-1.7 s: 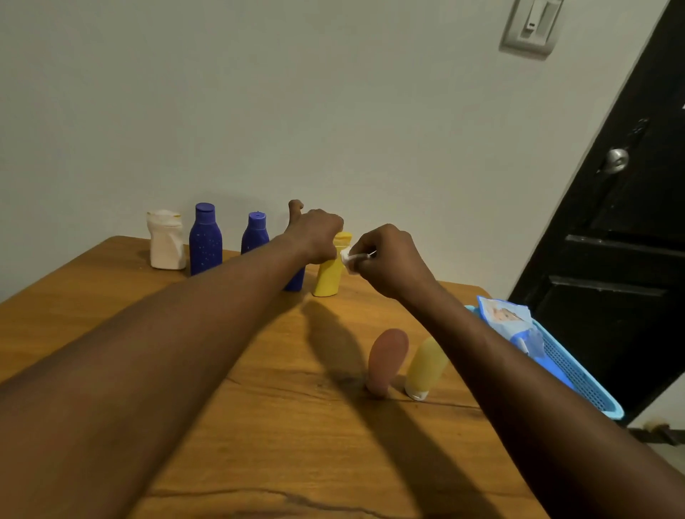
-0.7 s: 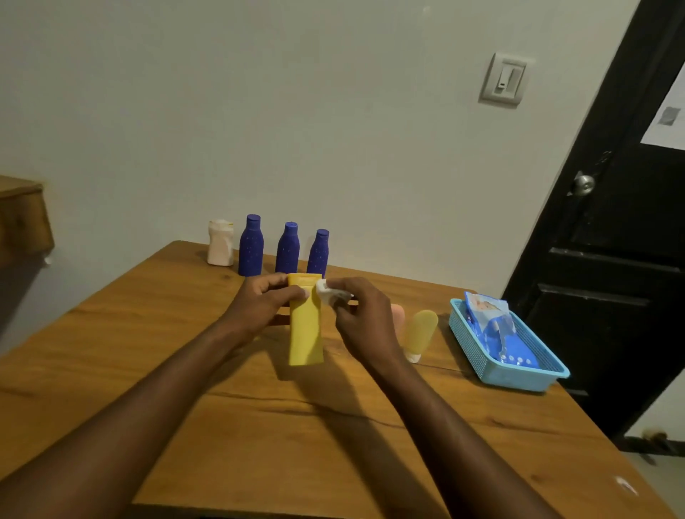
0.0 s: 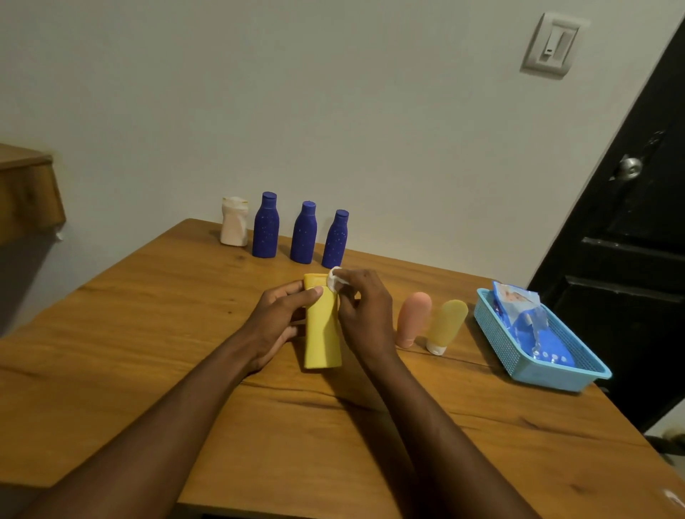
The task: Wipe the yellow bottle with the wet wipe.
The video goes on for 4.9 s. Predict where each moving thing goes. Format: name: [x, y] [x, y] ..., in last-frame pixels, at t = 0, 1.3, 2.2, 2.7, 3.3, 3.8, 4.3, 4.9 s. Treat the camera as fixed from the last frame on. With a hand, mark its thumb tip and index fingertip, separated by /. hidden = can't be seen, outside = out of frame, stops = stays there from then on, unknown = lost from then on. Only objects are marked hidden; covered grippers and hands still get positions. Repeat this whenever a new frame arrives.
yellow bottle with yellow cap: [322, 321] [326, 316] [324, 317] [315, 308] [321, 308] [320, 307] [309, 300] [309, 301]
white wet wipe: [336, 279] [340, 280] [335, 277] [332, 319] [325, 279] [327, 308] [310, 323] [310, 323]
left hand: [320, 290]/[326, 285] [332, 308]/[328, 277] [331, 305]/[331, 277] [315, 284]/[317, 273] [324, 287]/[325, 267] [312, 278]/[320, 272] [304, 278]/[302, 264] [303, 279]/[304, 266]
right hand: [339, 290]/[335, 269] [341, 291]/[337, 270] [334, 292]/[328, 274] [324, 316]/[318, 313] [331, 295]/[326, 265] [319, 308]/[310, 295] [303, 324]/[299, 314] [306, 327]/[298, 316]

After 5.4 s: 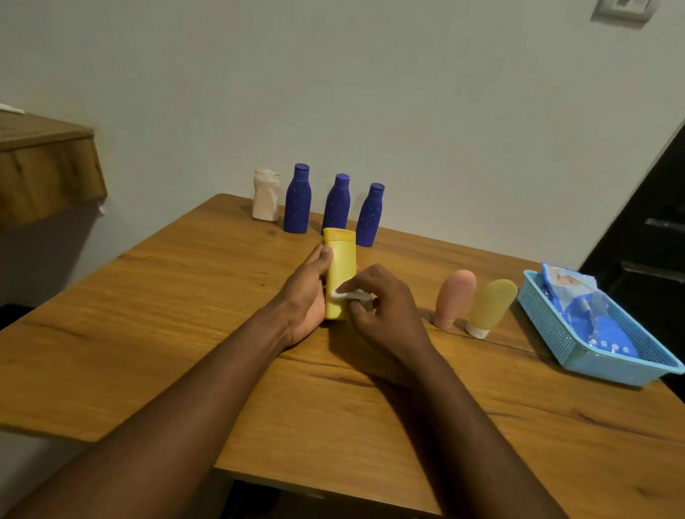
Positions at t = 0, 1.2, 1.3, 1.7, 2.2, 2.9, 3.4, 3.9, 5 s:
yellow bottle with yellow cap: [340, 274] [348, 280] [335, 273] [325, 267] [323, 266] [332, 273] [352, 290] [337, 277] [347, 290]
white wet wipe: [351, 296] [359, 280] [353, 300] [337, 303] [350, 300] [357, 298] [377, 283] [351, 308] [379, 268]
left hand: [329, 250]/[335, 241] [336, 254]/[348, 253] [322, 247]/[335, 248] [309, 244]/[321, 249] [304, 243]/[318, 250] [315, 247]/[333, 253] [343, 259]/[356, 261] [336, 241]/[340, 242] [356, 253]/[369, 271]
right hand: [347, 299]/[337, 288] [350, 289]/[342, 276] [338, 306]/[327, 297] [326, 314]/[316, 303] [337, 307]/[335, 296] [342, 286]/[345, 285] [372, 265]/[376, 266] [340, 291]/[343, 290] [382, 270]/[378, 254]

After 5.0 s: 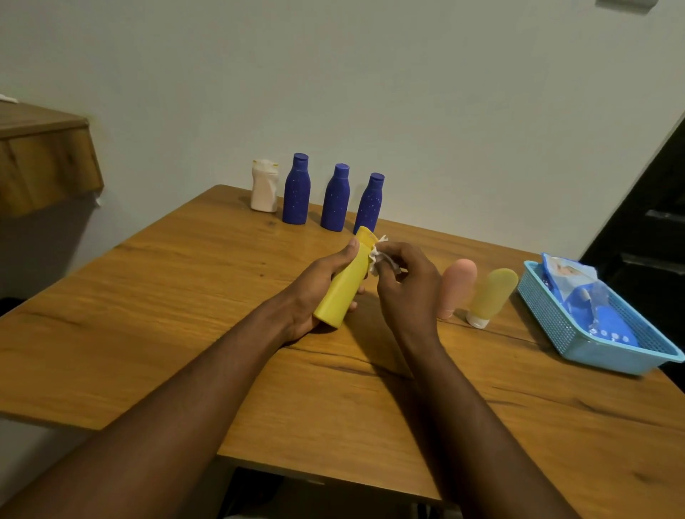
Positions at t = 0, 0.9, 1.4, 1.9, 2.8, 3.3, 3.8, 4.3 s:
yellow bottle with yellow cap: [347, 279] [350, 284] [347, 284] [344, 282] [338, 267] [335, 264] [343, 271] [316, 256]
white wet wipe: [379, 257] [377, 241] [376, 236] [370, 237] [342, 273] [330, 287] [361, 265] [327, 293]
left hand: [356, 241]/[369, 261] [370, 249]/[382, 264] [375, 253]/[383, 245] [368, 255]/[376, 239] [342, 228]/[366, 251] [335, 228]/[357, 256] [337, 231]/[357, 249] [296, 224]/[331, 246]
right hand: [382, 259]/[378, 242] [382, 247]/[380, 229] [390, 240]/[381, 230] [385, 240]/[377, 231] [345, 266]/[345, 261] [327, 286]/[329, 275] [362, 257]/[360, 247] [322, 293]/[319, 281]

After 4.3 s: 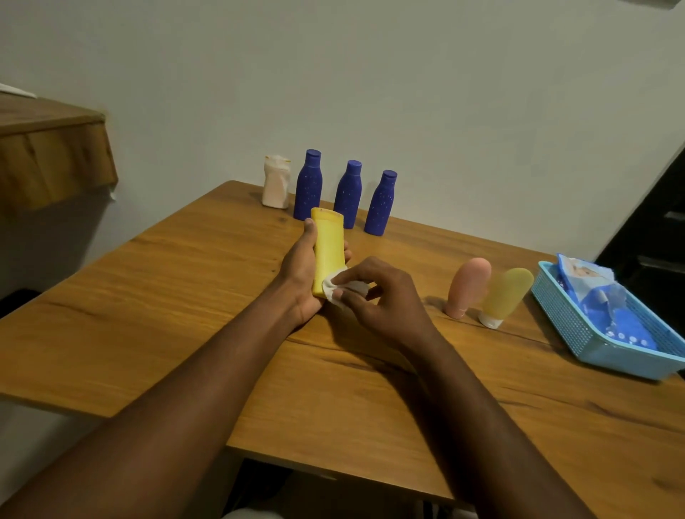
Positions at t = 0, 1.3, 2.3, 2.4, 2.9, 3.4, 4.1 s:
yellow bottle with yellow cap: [329, 253] [325, 253] [361, 274] [353, 268] [362, 280] [375, 276] [372, 263]
white wet wipe: [339, 289] [347, 284] [385, 259] [368, 268] [396, 249] [404, 246] [399, 242]
left hand: [309, 220]/[343, 243] [306, 222]/[340, 242] [356, 232]/[367, 253] [345, 228]/[358, 242] [361, 236]/[375, 248] [387, 250]/[385, 236] [388, 259]/[376, 230]
right hand: [335, 289]/[332, 277] [348, 297]/[345, 283] [387, 252]/[388, 248] [369, 261]/[371, 255] [399, 243]/[400, 241] [415, 239]/[411, 230] [412, 240]/[404, 227]

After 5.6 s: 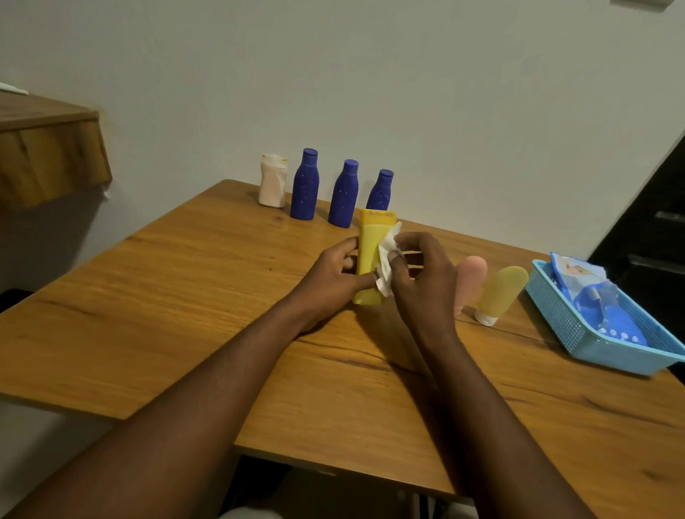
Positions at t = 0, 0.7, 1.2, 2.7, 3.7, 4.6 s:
yellow bottle with yellow cap: [374, 257] [371, 257] [373, 256] [343, 238] [367, 248] [368, 256]
white wet wipe: [386, 258] [381, 256] [383, 248] [353, 270] [379, 253] [378, 240]
left hand: [381, 275]/[376, 241] [376, 259]/[376, 239] [368, 249]/[373, 236] [337, 233]/[327, 230] [378, 245]/[382, 241] [364, 246]/[382, 248]
right hand: [395, 251]/[396, 238] [384, 257]/[380, 246] [386, 254]/[387, 234] [364, 277]/[358, 262] [383, 255]/[378, 243] [378, 253]/[376, 233]

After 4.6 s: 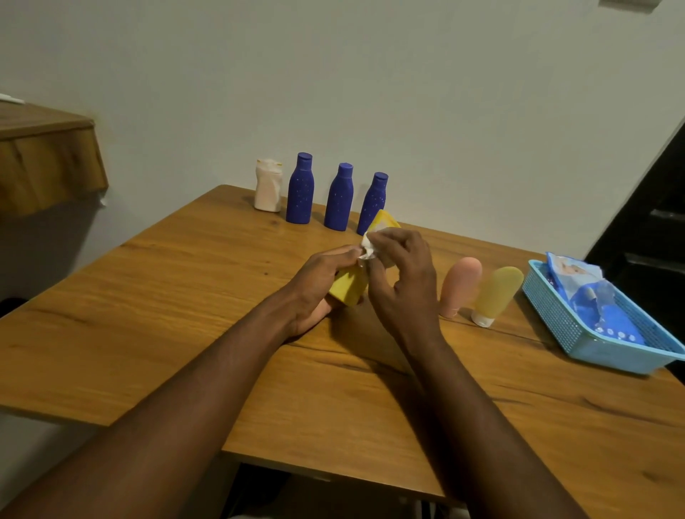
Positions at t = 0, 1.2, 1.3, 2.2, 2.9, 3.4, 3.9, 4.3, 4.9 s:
yellow bottle with yellow cap: [363, 259] [349, 249] [344, 244] [362, 264] [368, 265] [368, 266] [368, 264] [372, 263] [397, 265]
white wet wipe: [371, 243] [355, 272] [342, 288] [392, 257] [404, 240] [402, 240] [389, 254] [399, 254] [434, 247]
left hand: [358, 249]/[376, 250] [342, 243]/[357, 244] [337, 240]/[350, 241] [351, 249]/[364, 254] [376, 262]/[378, 242] [373, 261]/[378, 242] [364, 255]/[367, 242] [364, 255]/[369, 241] [389, 258]/[400, 249]
right hand: [372, 255]/[369, 235] [350, 277]/[343, 265] [341, 288]/[332, 277] [400, 250]/[397, 237] [412, 241]/[418, 214] [409, 245]/[413, 218] [391, 246]/[408, 227] [400, 249]/[403, 235] [433, 242]/[431, 227]

